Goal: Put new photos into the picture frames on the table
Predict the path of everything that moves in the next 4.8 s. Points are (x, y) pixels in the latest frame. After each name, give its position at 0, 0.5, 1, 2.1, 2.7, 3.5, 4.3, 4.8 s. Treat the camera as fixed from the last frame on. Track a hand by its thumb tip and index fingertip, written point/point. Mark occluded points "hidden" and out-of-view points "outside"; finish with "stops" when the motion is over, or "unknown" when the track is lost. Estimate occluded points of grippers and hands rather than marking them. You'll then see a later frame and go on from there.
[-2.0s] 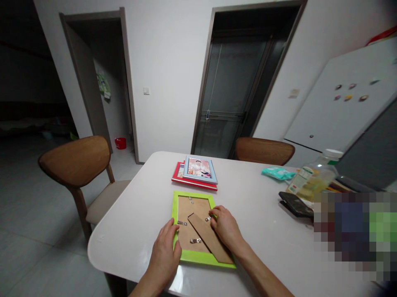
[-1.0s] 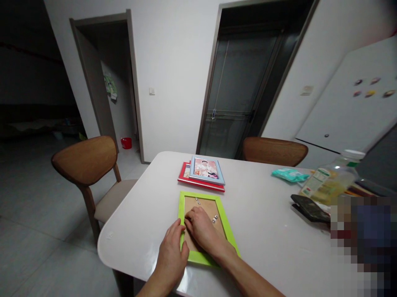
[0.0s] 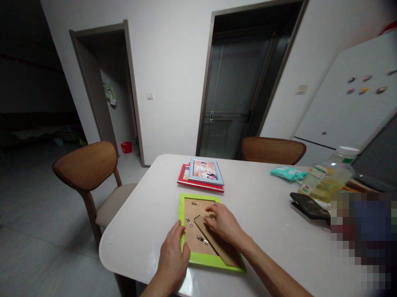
lime green picture frame: (207, 229) (207, 229) (207, 229) (219, 228) (217, 235) stops
brown backing board with stand: (205, 228) (206, 226) (174, 218) (150, 229) stops
photo of woman in yellow gown: hidden hidden (212, 228) (181, 216) (186, 229) (195, 217) (216, 228) (213, 230)
left hand: (183, 245)/(185, 228) (186, 245)/(186, 227) (162, 218)/(159, 210) (174, 219)/(170, 202) (171, 256)/(174, 232) (186, 220)/(182, 210) (204, 267)/(208, 249) (181, 270)/(188, 239)
right hand: (206, 216)/(205, 210) (209, 235)/(208, 222) (214, 219)/(213, 209) (234, 219)/(235, 203) (230, 226)/(229, 217) (212, 218)/(208, 214) (223, 216)/(225, 224) (220, 220)/(221, 209)

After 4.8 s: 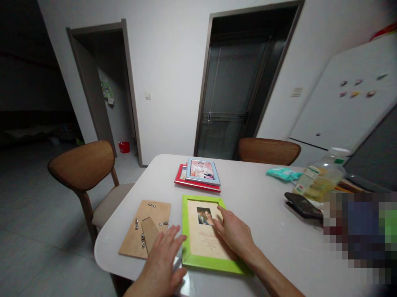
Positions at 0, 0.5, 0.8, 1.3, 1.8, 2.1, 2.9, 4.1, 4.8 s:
brown backing board with stand: (147, 229) (145, 232) (168, 218) (207, 227) (196, 223) stops
left hand: (176, 269)/(183, 238) (135, 266)/(139, 239) (160, 249)/(164, 223) (199, 254)/(205, 249) (189, 246)/(193, 245) (185, 261)/(188, 250) (185, 259)/(187, 249) (185, 258)/(188, 247) (185, 258)/(188, 251)
right hand: (215, 219)/(216, 208) (147, 255)/(147, 226) (184, 239)/(176, 220) (221, 245)/(212, 236) (207, 235)/(202, 229) (204, 240)/(198, 236) (200, 240)/(192, 234) (205, 254)/(193, 250) (214, 220)/(210, 223)

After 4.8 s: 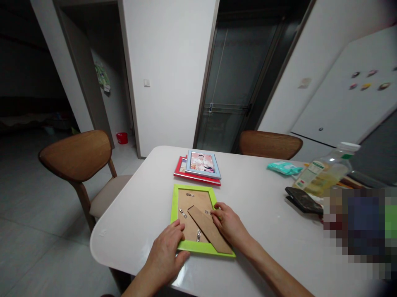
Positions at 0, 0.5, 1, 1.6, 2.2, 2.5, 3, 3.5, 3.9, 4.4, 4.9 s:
lime green picture frame: (198, 218) (198, 218) (198, 218) (198, 218) (198, 218) (198, 218) (198, 218) (189, 213) (172, 211) (238, 224) (264, 221)
brown backing board with stand: (198, 216) (198, 216) (198, 216) (198, 216) (198, 216) (198, 216) (198, 216) (185, 215) hidden hidden hidden
photo of woman in yellow gown: hidden hidden hidden hidden hidden hidden hidden hidden (172, 209) (239, 223) (265, 220)
left hand: (184, 252)/(188, 245) (183, 254)/(187, 241) (183, 255)/(187, 243) (183, 257)/(185, 242) (189, 261)/(190, 248) (191, 260)/(194, 248) (187, 259)/(191, 248) (175, 233)/(165, 211) (153, 219)/(146, 206) (214, 264)/(217, 232) (239, 243)/(239, 219)
right hand: (215, 213)/(210, 216) (182, 213)/(179, 216) (185, 206)/(182, 207) (191, 188)/(194, 191) (184, 213)/(181, 215) (181, 215)/(178, 217) (199, 204)/(196, 196) (188, 214)/(186, 206) (191, 209)/(193, 198) (258, 220)/(255, 209) (284, 216)/(281, 209)

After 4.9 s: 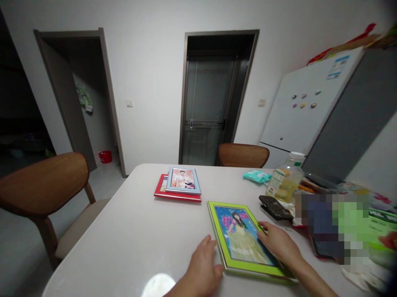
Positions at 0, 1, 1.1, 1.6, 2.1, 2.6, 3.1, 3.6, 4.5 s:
light blue picture frame: (184, 179) (210, 206) (211, 207) (191, 219) (163, 261) (170, 275) (172, 268) stops
brown backing board with stand: hidden hidden hidden hidden (159, 263) (164, 274) stops
pink photo of person in white: (184, 179) (211, 204) (211, 205) (192, 219) hidden hidden hidden hidden hidden
left hand: (218, 269)/(217, 240) (180, 215)/(181, 219) (180, 217)/(181, 221) (186, 229)/(185, 222) outside outside/(168, 294) (137, 278)/(141, 254) (135, 280)/(139, 253) (134, 278)/(139, 252)
right hand: (260, 228)/(257, 221) (187, 217)/(188, 199) (190, 218)/(188, 201) (191, 244)/(189, 217) (185, 247)/(186, 225) (187, 259)/(184, 243) (158, 259)/(157, 252) (153, 245)/(153, 246) outside

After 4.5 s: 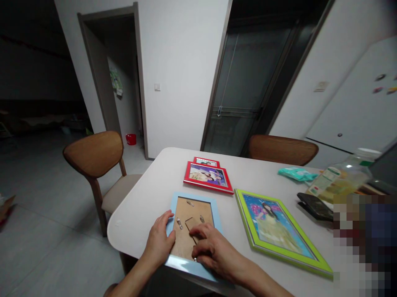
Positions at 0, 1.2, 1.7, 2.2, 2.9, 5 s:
light blue picture frame: (196, 233) (196, 233) (196, 233) (207, 228) (211, 231) (204, 225)
brown backing board with stand: (195, 230) (198, 226) (163, 211) (157, 213) (146, 216) (146, 216)
pink photo of person in white: hidden hidden (205, 226) (208, 226) (175, 216) (209, 227)
left hand: (170, 231)/(173, 214) (179, 225)/(178, 211) (153, 200)/(155, 204) unknown
right hand: (199, 260)/(192, 260) (208, 236)/(204, 221) (218, 220)/(218, 207) (229, 218)/(229, 200) (230, 219)/(230, 205) (222, 214)/(219, 204)

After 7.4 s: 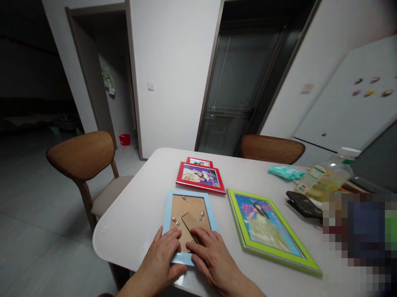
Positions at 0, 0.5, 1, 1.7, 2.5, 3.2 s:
light blue picture frame: (191, 224) (191, 224) (191, 224) (191, 224) (188, 228) (277, 211)
left hand: (183, 268)/(183, 256) (178, 268)/(181, 257) (177, 268)/(180, 257) (179, 272)/(179, 259) (180, 267)/(175, 255) (259, 239)/(256, 214)
right hand: (196, 255)/(187, 246) (200, 236)/(194, 224) (202, 224)/(199, 220) (179, 218)/(176, 216) (205, 193)/(203, 195) (286, 207)/(286, 200)

